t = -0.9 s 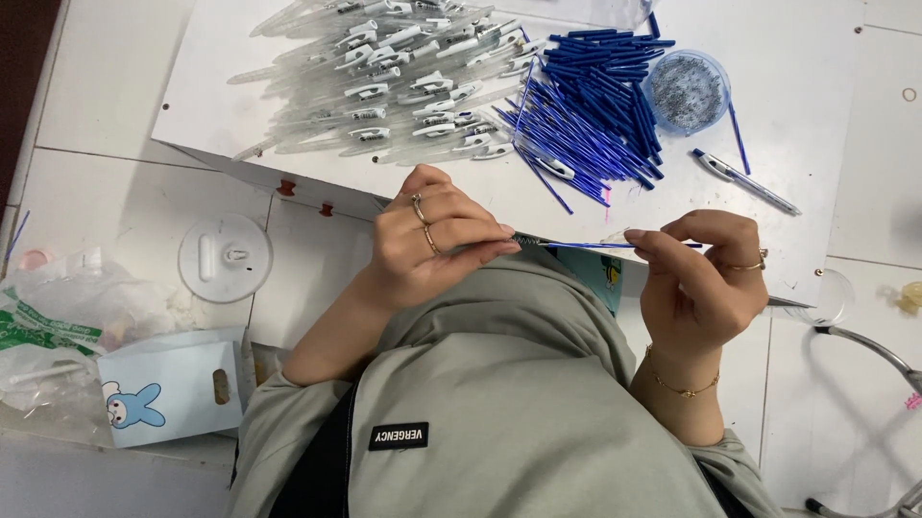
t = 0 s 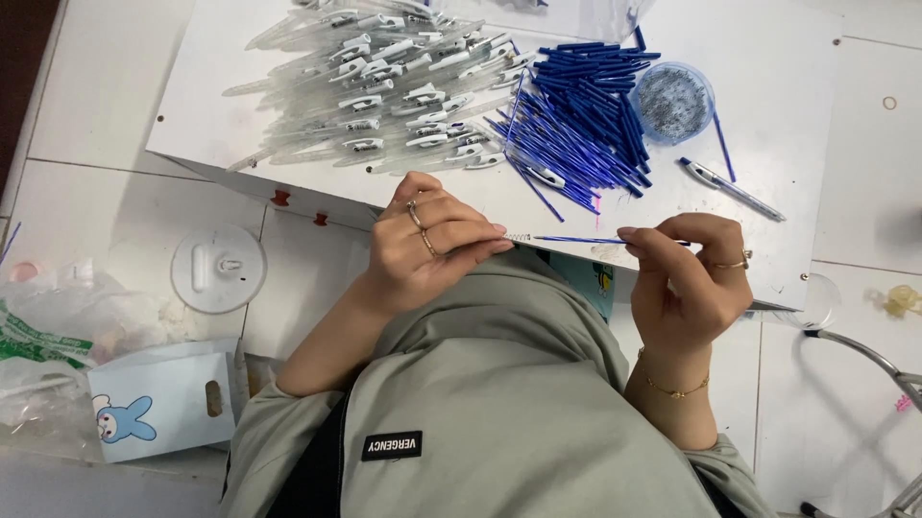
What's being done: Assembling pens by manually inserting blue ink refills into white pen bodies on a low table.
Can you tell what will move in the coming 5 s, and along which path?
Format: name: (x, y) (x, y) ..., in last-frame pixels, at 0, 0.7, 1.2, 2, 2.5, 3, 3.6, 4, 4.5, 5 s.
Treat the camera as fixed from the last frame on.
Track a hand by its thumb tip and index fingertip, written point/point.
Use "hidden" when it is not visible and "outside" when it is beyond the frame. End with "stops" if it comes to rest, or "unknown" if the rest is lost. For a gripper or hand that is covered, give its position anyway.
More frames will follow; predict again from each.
thin blue ink refill: (611, 242) (558, 252) (501, 280) (492, 213) (551, 232) (543, 221) (547, 226) (530, 221) (544, 185) (552, 182)
small metal spring: (517, 237) hidden hidden hidden (504, 236) (492, 222) (492, 225) (490, 220) hidden hidden
dark blue plastic pen tube: hidden hidden hidden hidden (648, 149) (618, 230) (607, 228) (568, 221) (587, 205) (600, 200)
left hand: (508, 237)/(504, 239) (521, 251)/(516, 252) (457, 282)/(453, 280) (454, 230)/(460, 218) (502, 242)/(507, 229) (481, 218)/(488, 221) (479, 218)/(486, 221) (488, 228)/(488, 198) (435, 179)/(427, 166) (443, 184)/(438, 173)
right hand: (653, 222)/(624, 237) (607, 234)/(576, 247) (529, 296)/(523, 249) (645, 157)/(655, 144) (645, 153)/(653, 148) (618, 222)/(618, 220) (617, 218)/(609, 218) (567, 223)/(564, 214) (585, 211)/(583, 202) (597, 206)/(593, 193)

